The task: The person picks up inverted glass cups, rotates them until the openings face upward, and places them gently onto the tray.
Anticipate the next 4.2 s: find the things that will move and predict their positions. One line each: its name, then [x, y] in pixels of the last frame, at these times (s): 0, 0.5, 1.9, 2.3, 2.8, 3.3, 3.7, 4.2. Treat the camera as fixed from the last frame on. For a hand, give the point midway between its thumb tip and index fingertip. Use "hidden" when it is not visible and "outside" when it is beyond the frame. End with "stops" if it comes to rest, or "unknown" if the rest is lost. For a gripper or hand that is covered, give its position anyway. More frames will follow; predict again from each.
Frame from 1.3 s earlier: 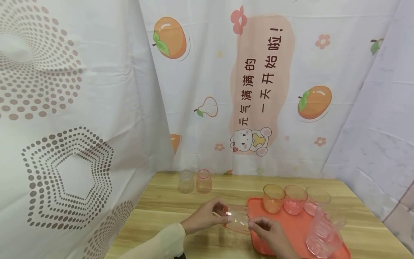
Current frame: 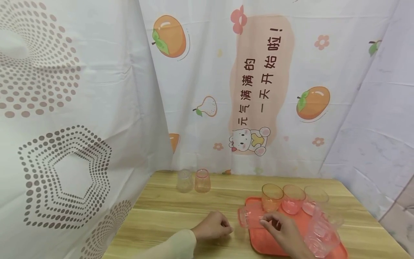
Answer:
pink translucent cup: [254, 217] [262, 215] [272, 213] [277, 214] [285, 218] [290, 218] [292, 217] [295, 216]
left hand: [230, 236] [238, 241] [247, 246] stops
right hand: [260, 224] [266, 224] [278, 222] [283, 222] [288, 226] [289, 225] [295, 225] [297, 224]

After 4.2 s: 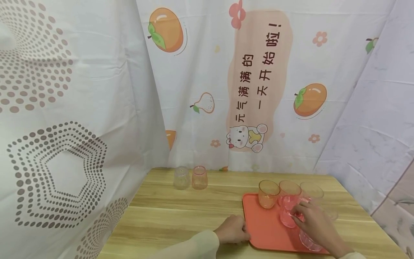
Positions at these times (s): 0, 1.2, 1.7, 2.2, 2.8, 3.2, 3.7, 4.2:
left hand: [245, 242] [245, 243] [246, 243] [245, 242] [245, 242] [235, 223] [219, 196] [206, 175]
right hand: [293, 220] [275, 223] [267, 236] [259, 248] [257, 253] stops

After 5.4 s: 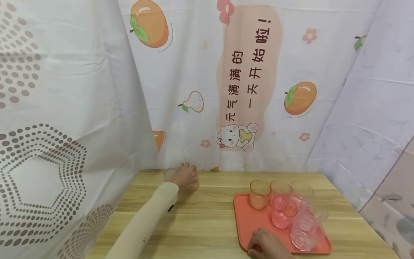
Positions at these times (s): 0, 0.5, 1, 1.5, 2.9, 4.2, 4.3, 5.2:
pink translucent cup: [192, 181] [191, 183] [191, 186] [191, 189] [197, 204] [210, 220] [210, 221] [218, 222]
left hand: [194, 175] [193, 179] [193, 182] [194, 185] [201, 199] [212, 214] [212, 214] [217, 217]
right hand: [248, 257] [248, 257] [248, 258] [249, 258] [249, 258] outside outside [242, 248]

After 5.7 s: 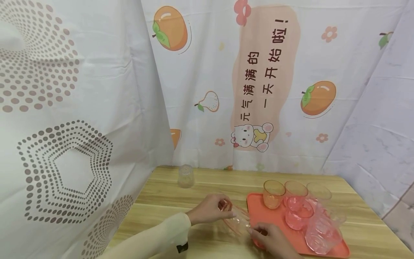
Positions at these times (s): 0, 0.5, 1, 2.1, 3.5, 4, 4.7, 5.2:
pink translucent cup: [236, 219] [240, 216] [242, 214] [256, 213] [258, 205] stops
left hand: [233, 214] [232, 215] [234, 215] [242, 235] [251, 245] stops
right hand: [249, 236] [251, 226] [252, 223] [262, 220] [260, 213] [260, 211] [263, 213] [261, 231]

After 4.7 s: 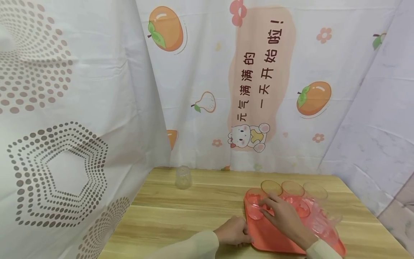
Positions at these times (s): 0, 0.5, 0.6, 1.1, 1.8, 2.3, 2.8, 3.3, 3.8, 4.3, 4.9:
left hand: [249, 246] [249, 246] [249, 245] [248, 245] [225, 210] [206, 183] [189, 169] [183, 169] [183, 171] [183, 172] [181, 175]
right hand: [259, 214] [258, 232] [257, 236] [254, 253] stops

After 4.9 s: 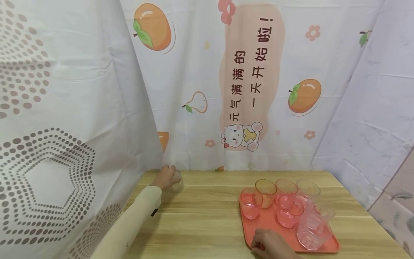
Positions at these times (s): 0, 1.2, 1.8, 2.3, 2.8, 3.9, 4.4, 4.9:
clear colorless cup: [175, 181] [185, 191] [199, 204] [208, 215] [215, 223] [230, 227] [234, 229] [232, 232]
left hand: [175, 178] [187, 184] [202, 197] [212, 206] [219, 217] [223, 223] [225, 231] [225, 238]
right hand: [251, 256] [252, 256] [252, 256] [252, 257] [252, 256] [243, 235] stops

